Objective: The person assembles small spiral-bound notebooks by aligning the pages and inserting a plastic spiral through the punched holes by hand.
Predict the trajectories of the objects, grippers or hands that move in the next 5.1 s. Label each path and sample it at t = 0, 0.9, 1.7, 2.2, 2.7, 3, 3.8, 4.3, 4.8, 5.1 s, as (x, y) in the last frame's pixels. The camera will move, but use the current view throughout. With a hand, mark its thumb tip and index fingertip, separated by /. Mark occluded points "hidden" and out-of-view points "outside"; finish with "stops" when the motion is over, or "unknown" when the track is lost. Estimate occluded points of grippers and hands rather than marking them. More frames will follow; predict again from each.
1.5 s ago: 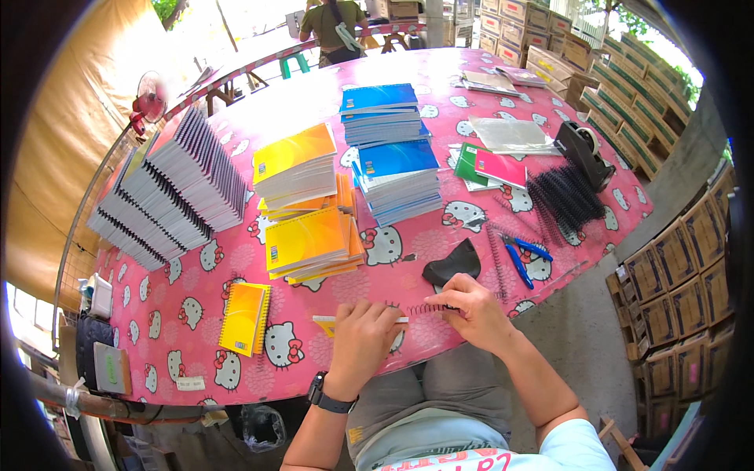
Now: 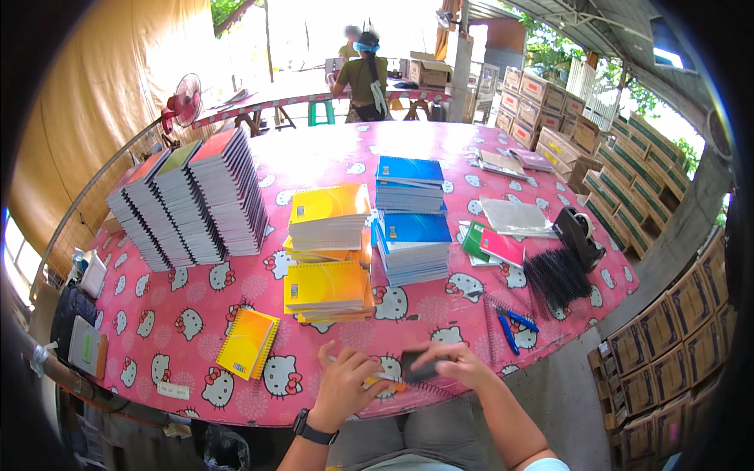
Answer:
black rubber pad: (419, 365) (399, 344) (428, 313) stops
yellow notebook: (377, 382) (376, 373) (390, 375) (384, 376) (381, 381) (366, 385) (250, 340) stops
yellow notebook: (324, 284) (324, 284) (324, 284) (324, 284) (324, 284) (324, 284) (324, 284) (319, 275) (377, 374) (382, 366)
black plastic spiral: (431, 389) (407, 374) (386, 369) (393, 372) (395, 377) (360, 375) hidden hidden (269, 347) (269, 347)
black plastic spiral: hidden hidden hidden hidden hidden hidden hidden (496, 292) (449, 363) (445, 362)
left hand: (386, 383)/(380, 368) (367, 370)/(346, 349) (389, 377)/(378, 363) (381, 380)/(378, 367) (371, 381)/(367, 372) (362, 380)/(356, 369) (284, 281)/(284, 272) (313, 270)/(305, 252) (381, 375)/(385, 365) (394, 372)/(395, 362)
right hand: (423, 369)/(412, 360) (405, 356)/(397, 346) (377, 391)/(381, 351) (378, 382)/(384, 364) (373, 385)/(381, 369) (366, 387)/(368, 366) (441, 317)/(452, 298) (491, 291)/(499, 286) (442, 366)/(437, 355) (439, 367)/(435, 357)

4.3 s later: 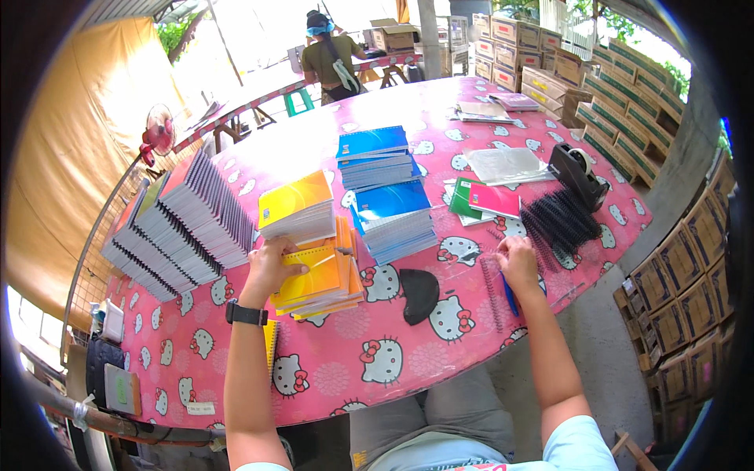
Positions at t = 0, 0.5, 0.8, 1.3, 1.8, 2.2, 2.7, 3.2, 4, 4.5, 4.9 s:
black rubber pad: (418, 294) (418, 294) (418, 294) (418, 294) (418, 297) (424, 363) (413, 343) (391, 357) (403, 288) (411, 290) (411, 290)
yellow notebook: (309, 273) (379, 363) (383, 355) (380, 358) (376, 365) (377, 363) (374, 367) (374, 362) (390, 362) (378, 368) (376, 377)
black plastic spiral: (500, 254) (450, 343) (447, 342) (437, 354) (434, 375) (449, 380) (427, 378) (430, 368) (401, 359) (381, 364) (383, 371)
left hand: (304, 269)/(293, 253) (385, 363)/(387, 353) (397, 359)/(396, 348) (408, 364)/(408, 351) (416, 375)/(415, 361) (403, 376)/(391, 362) (399, 375)/(377, 339) (382, 369)/(362, 357) (382, 366)/(367, 356) (389, 367)/(376, 357) (385, 376)/(376, 364)
right hand: (494, 254)/(502, 247) (444, 347)/(436, 336) (442, 347)/(435, 339) (434, 360)/(422, 337) (424, 324)/(410, 292) (439, 367)/(428, 349) (417, 367)/(415, 345) (399, 363)/(395, 344) (397, 344)/(391, 315) (379, 373)/(369, 354) (372, 383)/(373, 366)

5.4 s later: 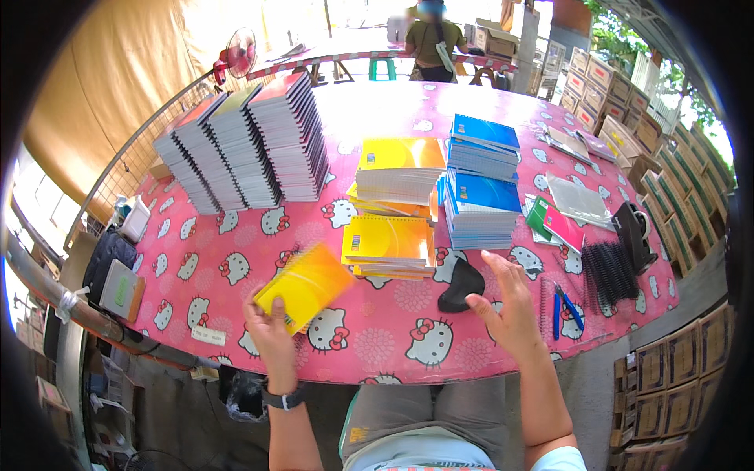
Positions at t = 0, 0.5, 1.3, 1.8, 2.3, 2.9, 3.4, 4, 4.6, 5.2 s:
black rubber pad: (461, 286) (461, 286) (461, 286) (461, 286) (461, 286) (461, 286) (461, 286) (464, 289) (478, 340) (467, 330)
yellow notebook: (385, 238) (385, 238) (377, 233) (382, 236) (432, 333) (432, 333) (426, 334) (423, 343) stops
black plastic spiral: (290, 265) hidden hidden hidden (319, 301) stops
black plastic spiral: (543, 309) (543, 309) (556, 291) (562, 304) (509, 340) (504, 338) (489, 352) (496, 373) (474, 372) (462, 356)
left hand: (291, 300)/(277, 290) (370, 239)/(372, 225) (363, 220)/(357, 205) (366, 217)/(360, 206) (429, 337)/(431, 327) (429, 336)/(432, 327) (459, 360)/(466, 343) (457, 374)/(454, 353) (432, 361)/(433, 345) (415, 353)/(406, 326)
right hand: (461, 311)/(479, 262) (478, 309)/(483, 292) (548, 278)/(552, 275) (541, 302)/(539, 292) (486, 348)/(485, 337) (478, 344)/(478, 344) (475, 352)/(474, 321) (458, 310)/(458, 280) (484, 353)/(472, 339) (468, 342)/(457, 323)

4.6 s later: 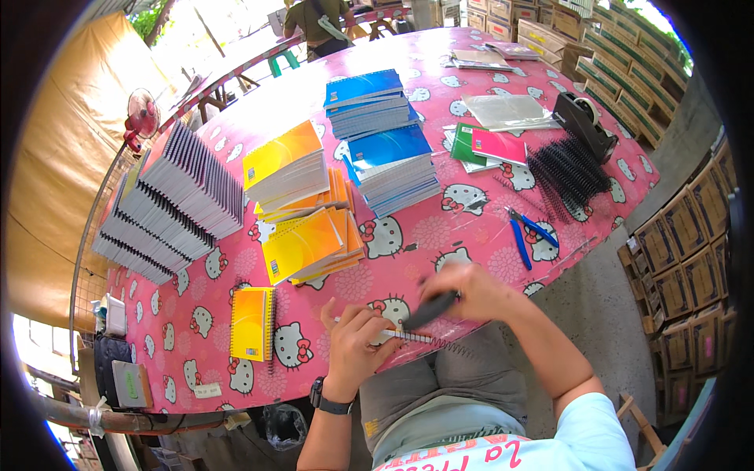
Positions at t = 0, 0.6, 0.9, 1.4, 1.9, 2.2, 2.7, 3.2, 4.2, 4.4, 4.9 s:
black rubber pad: (429, 310) (417, 300) (425, 271) (433, 251) stops
yellow notebook: (386, 333) (392, 327) (397, 326) (396, 330) (384, 328) (387, 330) (381, 341) (243, 347) (252, 325) stops
yellow notebook: (300, 245) (300, 245) (300, 245) (300, 245) (300, 245) (300, 245) (300, 245) (300, 245) (304, 265) (383, 301) (399, 304)
black plastic spiral: (438, 343) (427, 325) (419, 324) (397, 329) (385, 325) (399, 327) (388, 340) (245, 332) (266, 327) stops
left hand: (398, 341)/(390, 327) (383, 337)/(363, 315) (384, 334)/(368, 324) (405, 333)/(391, 320) (389, 330)/(377, 318) (386, 332)/(375, 323) (390, 344)/(377, 335) (195, 330)/(206, 326) (277, 276)/(266, 267) (360, 312)/(349, 302) (393, 312)/(403, 298)
right hand: (448, 316)/(427, 307) (427, 310)/(404, 297) (442, 269)/(418, 256) (389, 352)/(382, 301) (393, 334)/(385, 310) (389, 337)/(386, 316) (382, 351)/(389, 333) (401, 307)/(399, 253) (429, 297)/(431, 269) (406, 294)/(410, 270) (474, 205)/(473, 202)

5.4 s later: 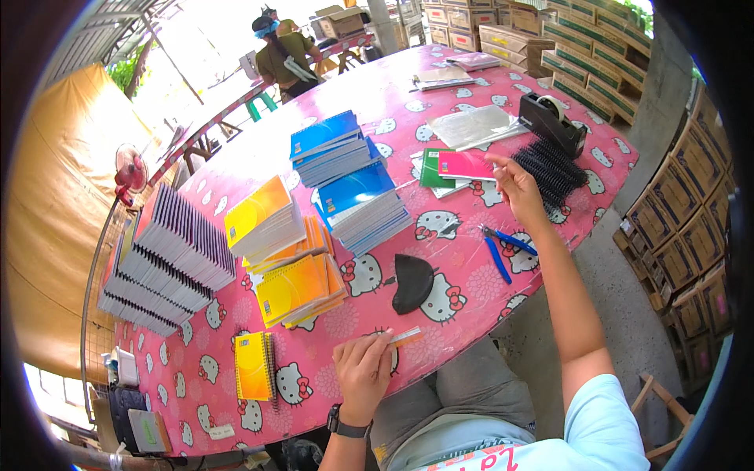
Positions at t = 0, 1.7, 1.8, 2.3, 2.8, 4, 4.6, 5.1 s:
black rubber pad: (412, 283) (412, 283) (412, 283) (412, 283) (412, 283) (430, 334) (410, 319) (400, 326)
yellow notebook: (383, 345) (393, 325) (391, 323) (378, 339) (379, 338) (377, 348) (377, 352) (394, 347)
black plastic spiral: (500, 180) (502, 211) (486, 232) (438, 312) (458, 285) (432, 352) (425, 355) (402, 335)
left hand: (390, 348)/(392, 336) (399, 326)/(398, 317) (399, 322)/(397, 313) (389, 338)/(388, 330) (389, 337)/(388, 327) (398, 353)/(387, 342) (389, 353)/(345, 319) (386, 353)/(366, 336)
right hand: (496, 169)/(487, 166) (504, 211)/(497, 195) (489, 223)/(481, 209) (432, 321)/(414, 317) (434, 317)/(418, 318) (453, 336)/(430, 332) (418, 332)/(413, 313) (419, 330)/(405, 318)

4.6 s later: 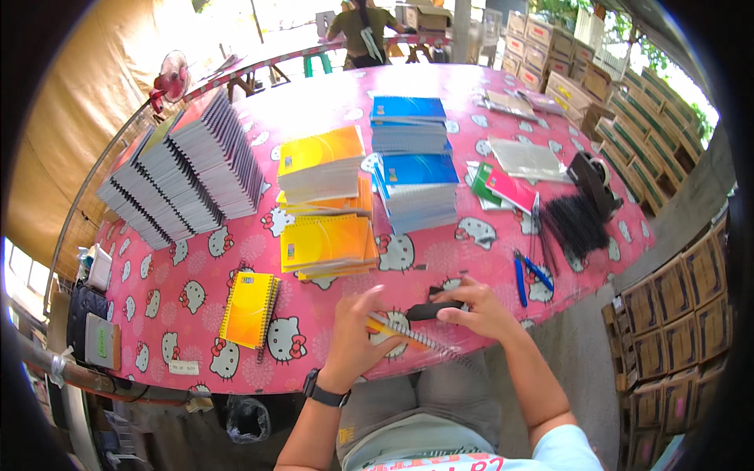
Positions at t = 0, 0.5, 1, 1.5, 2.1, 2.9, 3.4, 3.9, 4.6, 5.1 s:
black rubber pad: (434, 309) (429, 311) (413, 316) (416, 302) (412, 293) (430, 292) (440, 276) stops
yellow notebook: (395, 331) (404, 333) (402, 339) (410, 337) (386, 351) (239, 306) stops
yellow notebook: (320, 240) (320, 240) (320, 240) (320, 240) (320, 240) (320, 240) (312, 242) (373, 320) (372, 338) (368, 340)
black plastic spiral: (438, 347) (413, 323) (405, 336) (404, 326) (393, 348) (257, 307) stops
black plastic spiral: (533, 241) (533, 241) (533, 241) (533, 241) (533, 241) (533, 241) (533, 241) (533, 241) (533, 241) (549, 225)
left hand: (399, 336)/(377, 288) (392, 336)/(378, 313) (390, 340)/(380, 322) (399, 335)/(388, 318) (396, 349)/(389, 339) (230, 326)/(212, 316) (277, 250)/(265, 243) (344, 335)/(338, 319) (392, 347)/(407, 333) (394, 346)/(399, 337)
right hand: (438, 323)/(435, 304) (449, 320)/(431, 306) (422, 332)/(417, 308) (418, 330)/(414, 303) (387, 353)/(395, 333) (424, 315)/(426, 279) (460, 299)/(461, 279) (398, 324)/(406, 298) (536, 226)/(546, 222) (548, 214)/(549, 205)

